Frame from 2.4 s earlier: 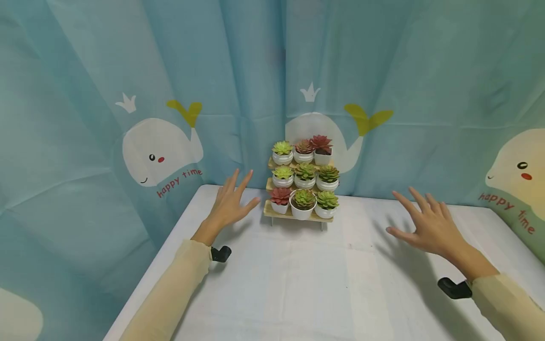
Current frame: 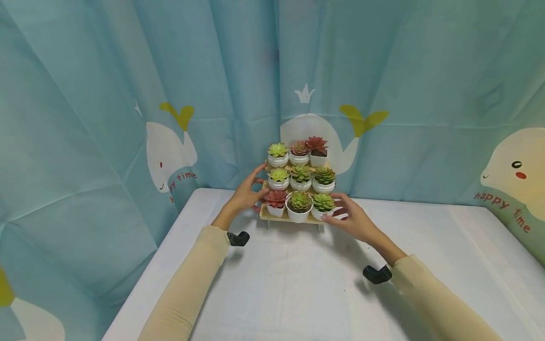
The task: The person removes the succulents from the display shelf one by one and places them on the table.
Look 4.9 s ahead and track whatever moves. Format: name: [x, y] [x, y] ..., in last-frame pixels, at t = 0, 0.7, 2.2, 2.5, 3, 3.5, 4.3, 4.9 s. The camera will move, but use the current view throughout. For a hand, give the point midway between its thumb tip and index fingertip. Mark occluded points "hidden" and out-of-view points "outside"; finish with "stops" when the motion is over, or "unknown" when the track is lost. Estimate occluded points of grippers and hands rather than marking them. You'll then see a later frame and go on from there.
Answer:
green succulent in small rounded white pot: [323, 207] [323, 207] [347, 198] [351, 194] [351, 194] [354, 197] stops
right hand: [326, 207] [326, 208] [350, 200] [354, 195] [354, 195] [356, 198] stops

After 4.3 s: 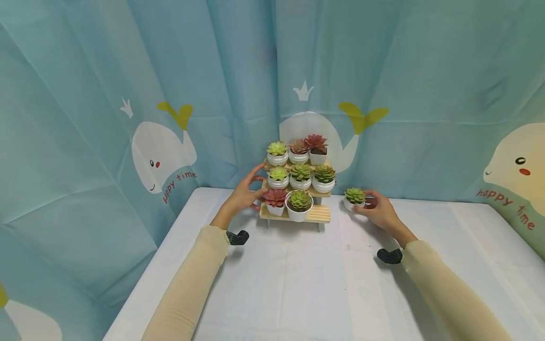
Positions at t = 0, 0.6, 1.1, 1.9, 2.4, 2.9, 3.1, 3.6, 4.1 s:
right hand: [357, 201] [357, 201] [358, 201] [365, 199] [359, 200] [350, 203] [344, 203] [325, 204] [308, 205]

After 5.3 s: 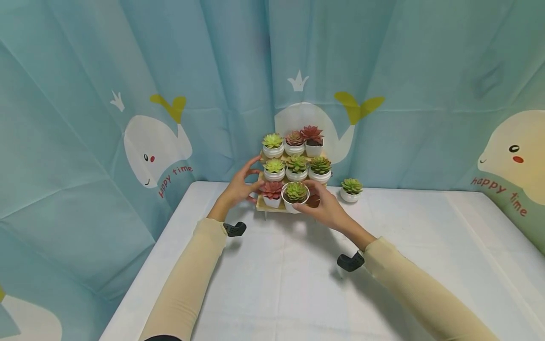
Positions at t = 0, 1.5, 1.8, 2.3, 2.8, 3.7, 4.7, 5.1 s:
green succulent in wide white pot: [295, 196] [302, 197] [307, 196] [324, 194] [342, 195] [384, 187] [388, 189] [387, 192]
right hand: [298, 194] [303, 195] [309, 195] [327, 193] [344, 194] [388, 186] [393, 186] [392, 190]

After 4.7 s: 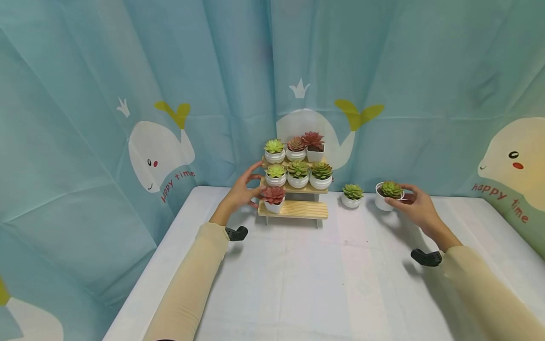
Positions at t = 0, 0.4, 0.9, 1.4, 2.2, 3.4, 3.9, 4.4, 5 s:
right hand: [394, 191] [392, 195] [393, 196] [392, 195] [393, 195] [392, 196] [393, 193] [398, 186] [397, 179]

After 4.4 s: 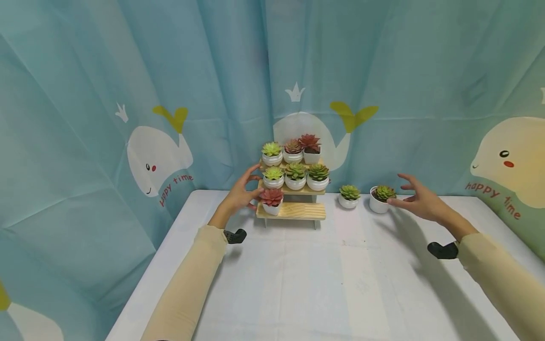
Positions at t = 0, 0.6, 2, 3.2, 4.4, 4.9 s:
right hand: [394, 186] [392, 179] [329, 192] [281, 203] stops

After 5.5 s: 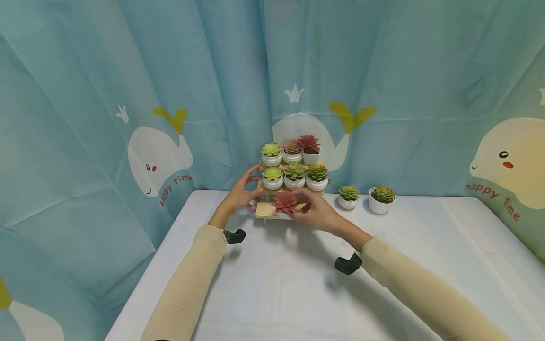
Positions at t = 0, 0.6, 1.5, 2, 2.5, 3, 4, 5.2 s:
red succulent in white pot: [285, 206] [323, 203] [393, 197] [417, 198] [417, 199] [412, 202] stops
right hand: [289, 205] [327, 204] [397, 199] [424, 200] [423, 202] [416, 203] [419, 203] [430, 198]

